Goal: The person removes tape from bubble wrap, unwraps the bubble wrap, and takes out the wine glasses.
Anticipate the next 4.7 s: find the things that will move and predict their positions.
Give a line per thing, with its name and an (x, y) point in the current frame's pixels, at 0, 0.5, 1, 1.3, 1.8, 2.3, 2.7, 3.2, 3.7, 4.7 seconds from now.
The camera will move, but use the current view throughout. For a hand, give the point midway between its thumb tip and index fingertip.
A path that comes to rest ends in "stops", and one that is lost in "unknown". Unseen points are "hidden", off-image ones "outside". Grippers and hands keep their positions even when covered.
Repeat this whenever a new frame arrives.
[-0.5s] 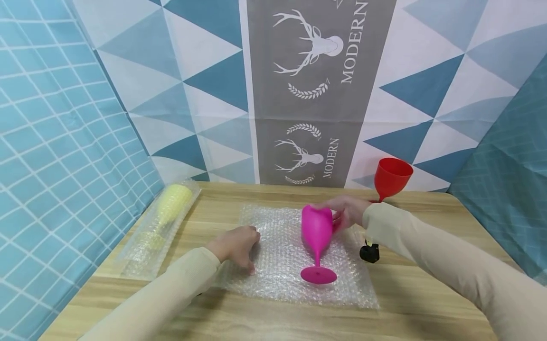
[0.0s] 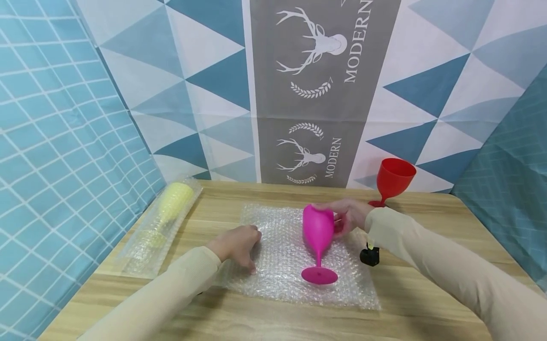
pink plastic wine glass: (319, 239) (318, 239) (318, 239) (318, 240) (320, 238) (321, 232) (320, 234) (323, 229) (326, 215) (333, 203)
right hand: (316, 215) (313, 218) (313, 219) (314, 218) (315, 216) (316, 208) (315, 207) (318, 200) (323, 192) (328, 191)

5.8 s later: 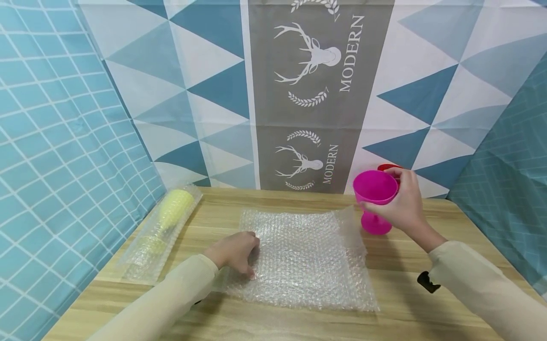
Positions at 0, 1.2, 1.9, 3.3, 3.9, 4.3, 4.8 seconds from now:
pink plastic wine glass: (375, 198) (397, 208) (401, 209) (406, 212) stops
left hand: (249, 269) (249, 269) (249, 267) (248, 262) (246, 257) (242, 246) (212, 220)
right hand: (374, 186) (403, 193) (408, 194) (413, 196) (417, 181) (373, 199) (349, 234)

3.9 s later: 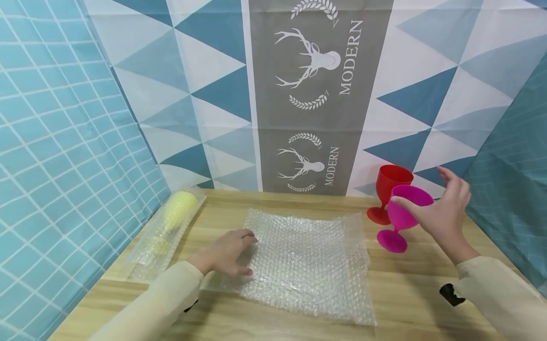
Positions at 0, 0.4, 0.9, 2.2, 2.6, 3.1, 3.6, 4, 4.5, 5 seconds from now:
yellow wine glass in bubble wrap: (168, 233) (168, 233) (168, 233) (168, 233) (170, 233) (169, 235) (169, 239) (174, 240) (188, 237) (217, 239)
left hand: (248, 258) (243, 247) (215, 221) (161, 221) (158, 225) (161, 230) (156, 228) (160, 230) (176, 228) (208, 231)
right hand: (416, 183) (372, 201) (349, 235) (357, 269) stops

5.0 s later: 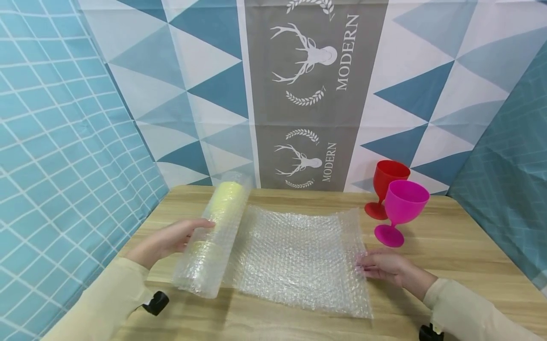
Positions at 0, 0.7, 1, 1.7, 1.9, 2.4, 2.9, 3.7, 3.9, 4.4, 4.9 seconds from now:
yellow wine glass in bubble wrap: (215, 235) (248, 243) (250, 247) (257, 253) (259, 252) (269, 252) (276, 254) stops
left hand: (206, 228) (241, 238) (244, 243) (250, 248) (252, 247) (263, 248) (269, 251) (270, 253) (266, 252) (265, 247) (266, 251)
right hand: (352, 265) (352, 266) (351, 266) (353, 265) (353, 265) (354, 266) (353, 264) (355, 265) (357, 264) (364, 242) (350, 227)

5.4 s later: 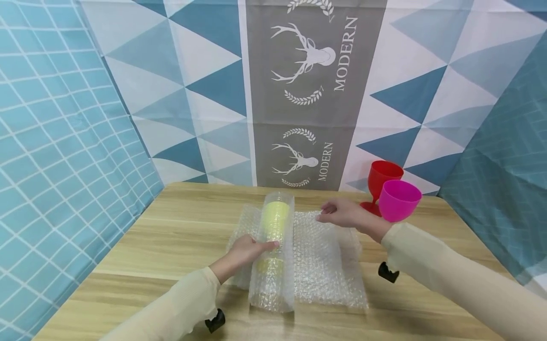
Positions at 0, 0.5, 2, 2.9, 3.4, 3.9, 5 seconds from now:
right hand: (314, 216) (294, 216) (276, 216) (275, 222) (275, 222) (278, 222) (280, 217)

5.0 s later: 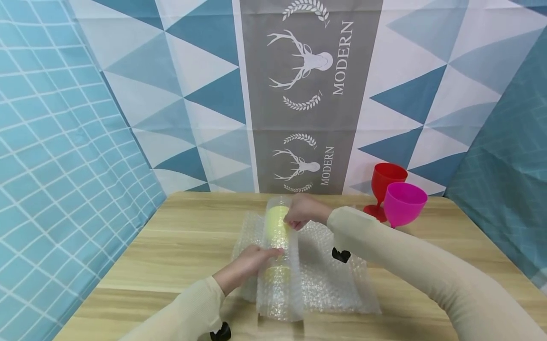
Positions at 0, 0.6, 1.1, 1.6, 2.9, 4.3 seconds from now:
right hand: (284, 225) (289, 221) (300, 219) (312, 223) (322, 230) (315, 263)

